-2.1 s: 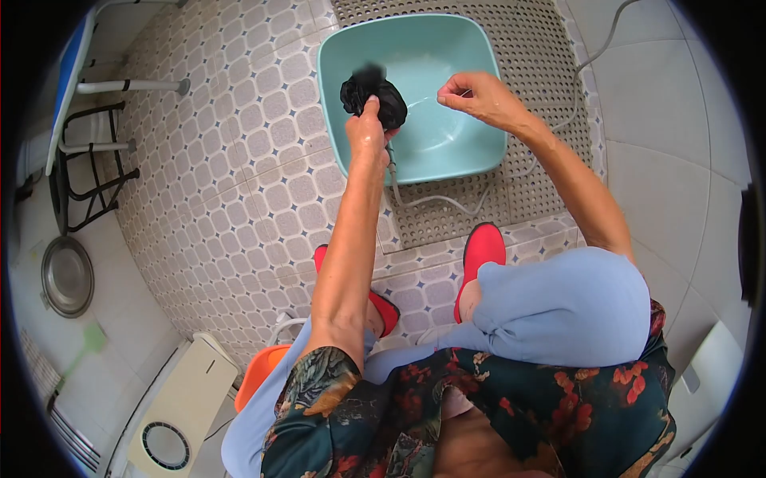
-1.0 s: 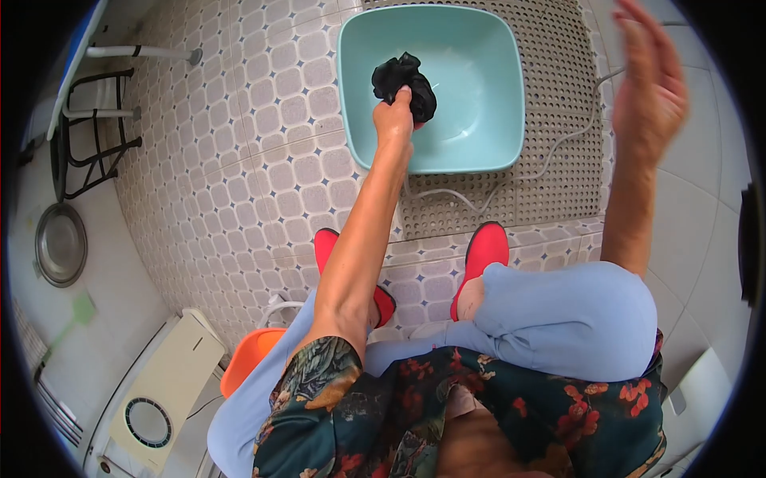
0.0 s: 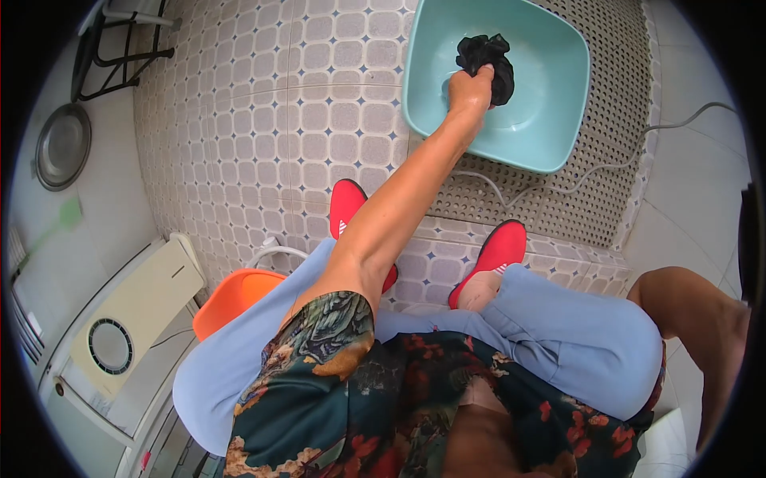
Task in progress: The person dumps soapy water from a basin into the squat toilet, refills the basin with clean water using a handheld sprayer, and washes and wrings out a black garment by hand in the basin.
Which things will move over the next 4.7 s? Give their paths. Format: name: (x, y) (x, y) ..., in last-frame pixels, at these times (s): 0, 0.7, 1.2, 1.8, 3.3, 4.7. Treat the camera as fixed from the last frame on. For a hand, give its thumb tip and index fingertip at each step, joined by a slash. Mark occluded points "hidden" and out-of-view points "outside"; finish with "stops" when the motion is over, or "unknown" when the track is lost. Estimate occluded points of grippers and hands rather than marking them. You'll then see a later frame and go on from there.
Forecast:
black garment: (487, 66) (489, 72) (495, 73) (499, 76) (502, 77) (512, 74)
left hand: (491, 67)/(487, 78) (494, 74)/(491, 84) (498, 76)/(493, 87) (501, 77)/(496, 89) (502, 81)/(498, 90) (504, 71)/(505, 75)

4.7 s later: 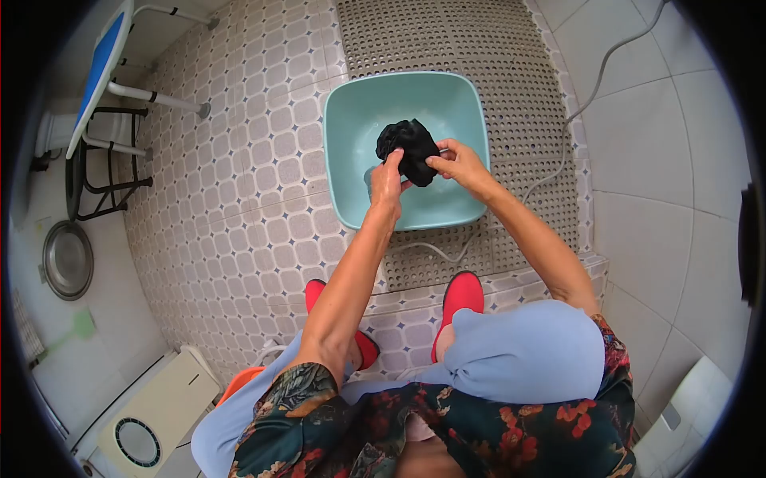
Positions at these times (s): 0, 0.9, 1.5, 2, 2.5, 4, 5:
black garment: (408, 149) (419, 135) (419, 135) (414, 135) (412, 176) (403, 146) (395, 144)
chrome handheld sprayer with hose: (369, 182) (369, 182) (369, 182) (369, 182) (369, 182) (405, 194) (412, 196)
left hand: (400, 151)/(407, 151) (376, 149)/(367, 136) (376, 135)/(367, 124) (370, 156)/(363, 147) (362, 160)/(357, 151) (411, 197)/(407, 187) (415, 196)/(414, 188)
right hand: (431, 161)/(432, 153) (450, 138)/(451, 133) (452, 143)/(454, 142) (436, 173)/(420, 147) (432, 179)/(423, 172) (419, 177)/(409, 151) (417, 170)/(406, 154)

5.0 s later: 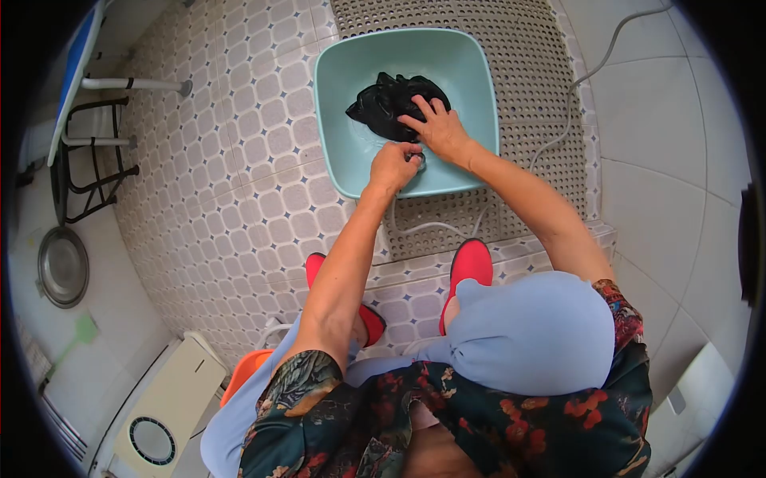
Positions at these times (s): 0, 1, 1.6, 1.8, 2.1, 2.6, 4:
black garment: (394, 105) (408, 116) (413, 127) (438, 150) (425, 124) (426, 108) (401, 115)
chrome handheld sprayer with hose: (414, 160) hidden (384, 145) (383, 150) (383, 145) hidden (380, 161)
left hand: (418, 160)/(416, 152) (389, 91)/(405, 87) (389, 154)/(375, 124) (383, 159)/(376, 139) (389, 155)/(378, 143) (393, 134)/(375, 128) (377, 117)/(372, 110)
right hand: (419, 133)/(406, 115) (396, 77)/(409, 84) (446, 153)/(451, 146) (456, 158)/(463, 154) (431, 107)/(432, 77) (432, 110)/(427, 91) (421, 108)/(418, 95)

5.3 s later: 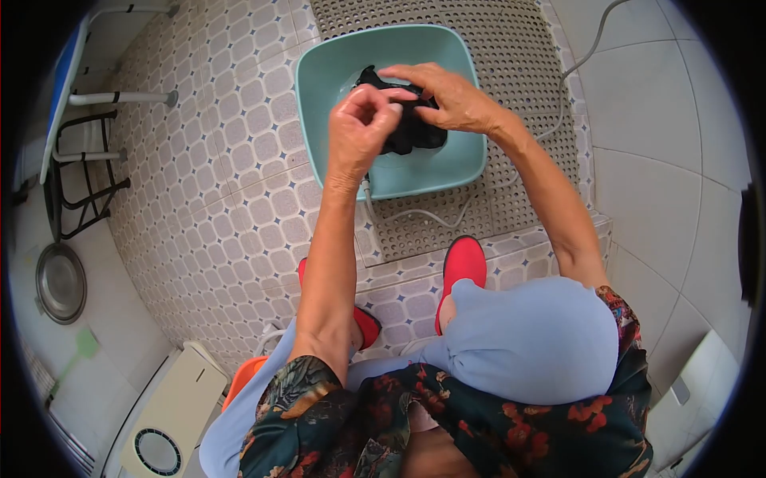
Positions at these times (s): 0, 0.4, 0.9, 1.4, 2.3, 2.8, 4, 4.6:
black garment: (407, 122) (380, 116) (347, 46) (386, 98) (404, 86) (397, 93) (392, 108) (393, 112)
left hand: (395, 107)/(385, 113) (316, 73)/(309, 89) (221, 41)/(212, 48) (399, 146)/(398, 135) (362, 46)/(343, 18) (388, 156)/(385, 144) (344, 101)/(332, 93) (379, 115)/(367, 104)
right hand: (416, 106)/(401, 87) (437, 92)/(430, 80) outside (426, 153)/(411, 141) (463, 58)/(448, 42) (413, 158)/(413, 148) (440, 84)/(438, 74) (422, 125)/(426, 98)

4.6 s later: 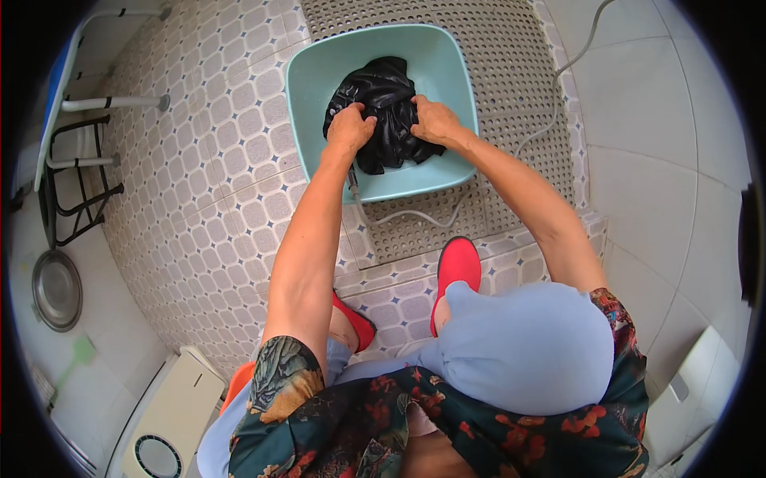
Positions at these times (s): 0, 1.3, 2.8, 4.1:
black garment: (384, 114) (356, 117) (427, 80) (370, 62)
left hand: (370, 116)/(358, 105) (177, 98)/(186, 88) (414, 137)/(404, 121) (272, 38)/(285, 21)
right hand: (414, 125)/(418, 99) (460, 93)/(453, 89) (477, 22)/(446, 10) (456, 44)/(453, 27)

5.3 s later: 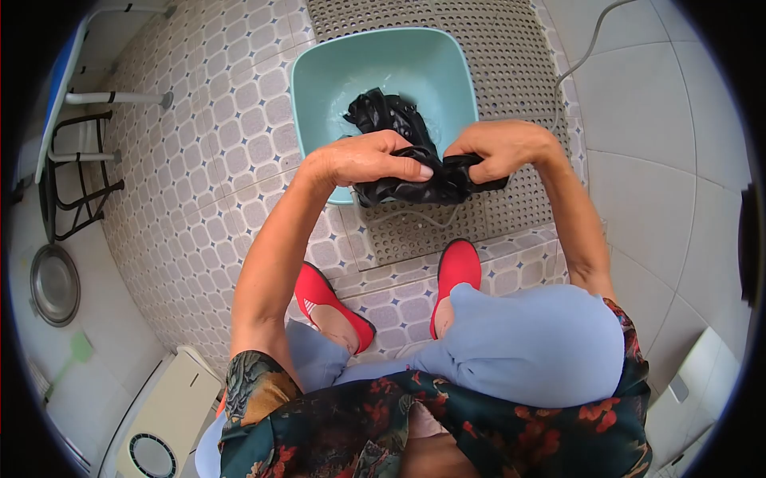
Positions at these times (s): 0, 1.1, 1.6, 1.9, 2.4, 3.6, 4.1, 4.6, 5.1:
black garment: (413, 158) (378, 108) (387, 100) (390, 121) (378, 123) (378, 124) (378, 136) (361, 107) (374, 109)
left hand: (427, 174)/(415, 185) (360, 115)/(355, 111) (365, 112)/(357, 116) (360, 107)/(377, 113) (354, 89)/(368, 93) (353, 107)/(375, 114) (355, 112)/(370, 109) (338, 112)/(326, 119) (363, 114)/(353, 125)
right hand: (476, 177)/(470, 173) (400, 149)/(406, 131) (408, 132)/(408, 120) (374, 155)/(366, 151) (393, 90)/(402, 89) (370, 159)/(364, 139) (369, 99)/(387, 103) (397, 140)/(392, 117) (407, 126)/(401, 109)

